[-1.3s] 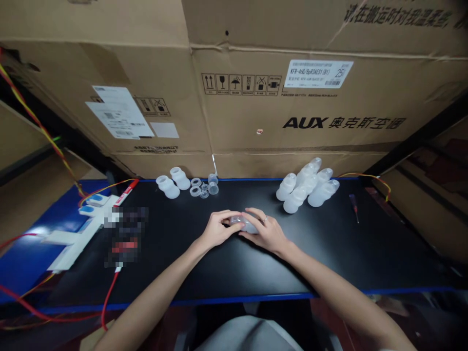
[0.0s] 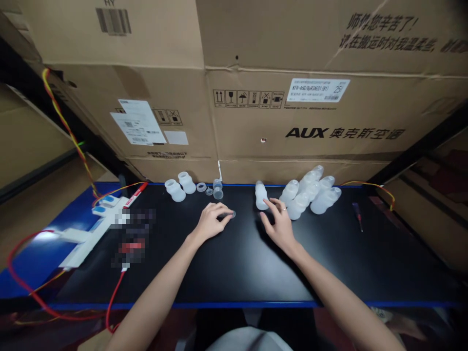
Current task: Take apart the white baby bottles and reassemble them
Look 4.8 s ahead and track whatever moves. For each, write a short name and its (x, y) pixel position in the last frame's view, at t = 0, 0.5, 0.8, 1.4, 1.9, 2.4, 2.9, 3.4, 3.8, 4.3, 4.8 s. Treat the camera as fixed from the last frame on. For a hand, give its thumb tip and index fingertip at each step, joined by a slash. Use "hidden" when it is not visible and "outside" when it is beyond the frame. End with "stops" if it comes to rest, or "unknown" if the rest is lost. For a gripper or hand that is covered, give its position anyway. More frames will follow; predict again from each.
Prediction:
white baby bottle: (261, 198) (262, 213) (261, 211) (262, 203) stops
clear bottle cap: (260, 187) (256, 201) (248, 199) (266, 194) stops
translucent screw ring: hidden hidden hidden (232, 220) (235, 224) (234, 219) (249, 226) (250, 235) (255, 243) (204, 190) (168, 183)
clear silicone nipple: (232, 214) (240, 221) (240, 221) (242, 223) (248, 227) (250, 222) (252, 225) (250, 233) (249, 242) (203, 187) (216, 200)
left hand: (232, 214)/(233, 214) (238, 222)/(240, 222) (238, 222)/(240, 222) (240, 223)/(243, 209) (247, 228)/(245, 215) (241, 221)/(243, 213) (249, 231)/(251, 221) (249, 245)/(251, 228) (254, 258)/(254, 237) (207, 196)/(201, 188) (176, 181)/(170, 176)
right hand: (263, 213)/(263, 201) (260, 222)/(264, 210) (261, 221)/(262, 209) (257, 214)/(263, 204) (251, 232)/(247, 229) (256, 223)/(254, 223) (250, 227)/(251, 227) (244, 235)/(252, 209) (243, 245)/(245, 214) (248, 227)/(248, 215) (247, 229)/(247, 215)

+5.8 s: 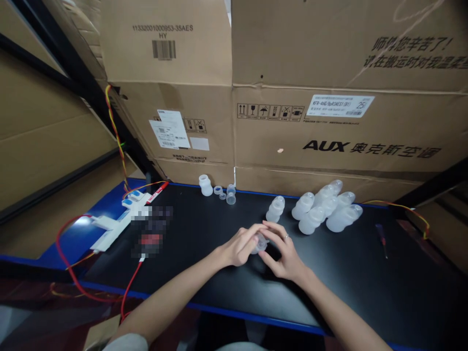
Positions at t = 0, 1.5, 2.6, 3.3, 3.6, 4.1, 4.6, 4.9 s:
white baby bottle: (254, 244) (254, 236) (271, 235) (267, 233) (266, 237) (267, 240) (263, 242) (263, 239)
clear bottle cap: (231, 199) (231, 199) (232, 199) (251, 223) (251, 227) (253, 232) (254, 226) (256, 224)
translucent screw ring: (261, 243) (266, 235) (276, 229) (257, 227) (257, 231) (258, 236) (258, 232) (259, 230)
clear silicone nipple: (263, 244) (272, 235) hidden hidden hidden hidden hidden hidden
left hand: (259, 240)/(269, 234) (260, 241)/(263, 224) (239, 208)/(237, 195) (250, 226)/(251, 217) (253, 233)/(254, 221) (256, 242)/(258, 228) (258, 240)/(258, 211) (252, 236)/(253, 212)
right hand: (262, 252)/(259, 232) (274, 234)/(273, 234) (281, 229)/(277, 225) (261, 242)/(265, 224) (259, 245)/(267, 215) (260, 252)/(264, 220) (258, 243)/(262, 217) (260, 242)/(260, 228)

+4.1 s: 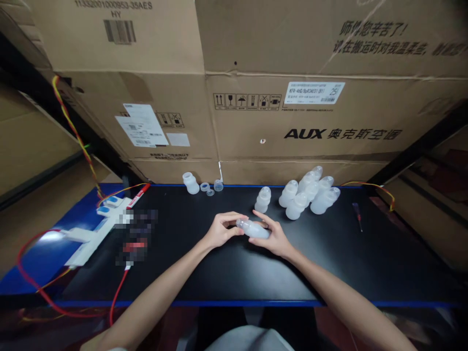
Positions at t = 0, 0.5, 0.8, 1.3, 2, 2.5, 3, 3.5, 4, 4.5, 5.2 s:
white baby bottle: (257, 230) (253, 232) (252, 230) (255, 219) (255, 212) (260, 208) stops
clear bottle cap: (242, 224) (242, 218) (245, 216) (251, 212) (259, 207) (263, 200) stops
translucent screw ring: (205, 186) (205, 186) (205, 186) (205, 186) hidden hidden (239, 223) (246, 229) (249, 236) (256, 229) (253, 231)
clear silicone nipple: (210, 192) (210, 192) (210, 192) (210, 192) (210, 198) (237, 212) (252, 224) (249, 231) (251, 236) (255, 231) (255, 238)
left hand: (245, 234)/(247, 220) (248, 231)/(245, 203) (241, 228)/(241, 205) (210, 197)/(203, 185) (213, 198)/(215, 194) (236, 212)/(237, 208) (239, 210)/(244, 208) (249, 222)/(251, 216) (257, 248)/(249, 208) (212, 194)/(200, 181) (193, 190)/(184, 186)
right hand: (250, 242)/(252, 212) (248, 234)/(250, 209) (249, 233)/(249, 220) (255, 224)/(257, 211) (259, 216)/(260, 208) (263, 217)/(268, 203) (258, 226)/(252, 224) (252, 227)/(253, 229) (247, 233)/(248, 227) (256, 228)/(253, 220) (254, 234)/(248, 222)

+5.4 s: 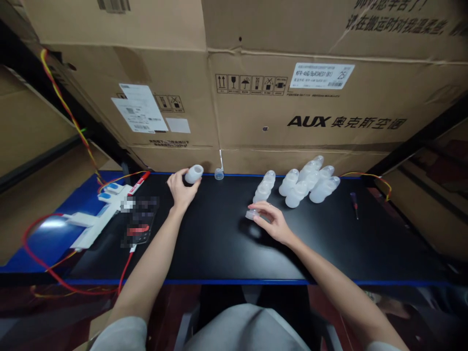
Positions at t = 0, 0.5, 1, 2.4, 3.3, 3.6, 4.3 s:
white baby bottle: (193, 175) (243, 211) (242, 218) (251, 222) (266, 215) (264, 213) (258, 216)
clear bottle cap: (219, 175) (219, 175) (219, 175) (219, 175) (246, 200) (239, 202) (245, 210)
translucent screw ring: (252, 214) (259, 206) (260, 208) (252, 215) (260, 210) (256, 210) (249, 214)
clear silicone nipple: (252, 216) (266, 204) (268, 206) (253, 212) (255, 205) (250, 206) hidden
left hand: (198, 179)/(188, 172) (243, 219)/(245, 204) (242, 212)/(248, 225) (248, 226)/(248, 212) (243, 206)/(235, 204) (239, 206)/(236, 196) (245, 219)/(250, 207)
right hand: (255, 219)/(250, 207) (263, 212)/(261, 199) (261, 217)/(259, 203) (251, 224)/(250, 206) (259, 220)/(259, 201) (255, 218)/(255, 205) (249, 229)/(255, 198)

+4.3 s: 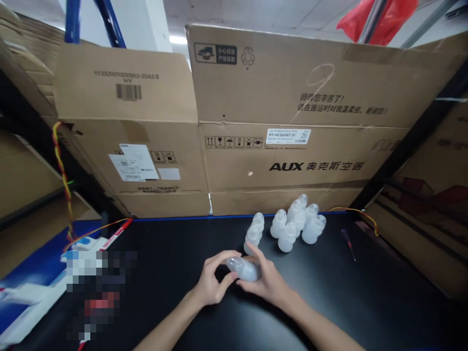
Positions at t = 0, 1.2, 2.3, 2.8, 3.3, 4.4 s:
white baby bottle: (252, 239) (252, 239) (273, 234) stops
white baby bottle: (248, 270) (231, 252) (258, 231) stops
clear bottle cap: (253, 232) (253, 232) (274, 229) stops
clear bottle cap: (233, 263) (230, 241) (260, 222) stops
left hand: (235, 274)/(239, 258) (232, 254)/(225, 232) (258, 243)/(250, 220) (173, 286)/(171, 271) (104, 270)/(106, 263) (104, 279)/(102, 263)
right hand: (240, 286)/(245, 245) (243, 267)/(247, 251) (267, 249)/(262, 247) (252, 263)/(246, 260) (247, 266)/(241, 261) (244, 267)/(239, 260)

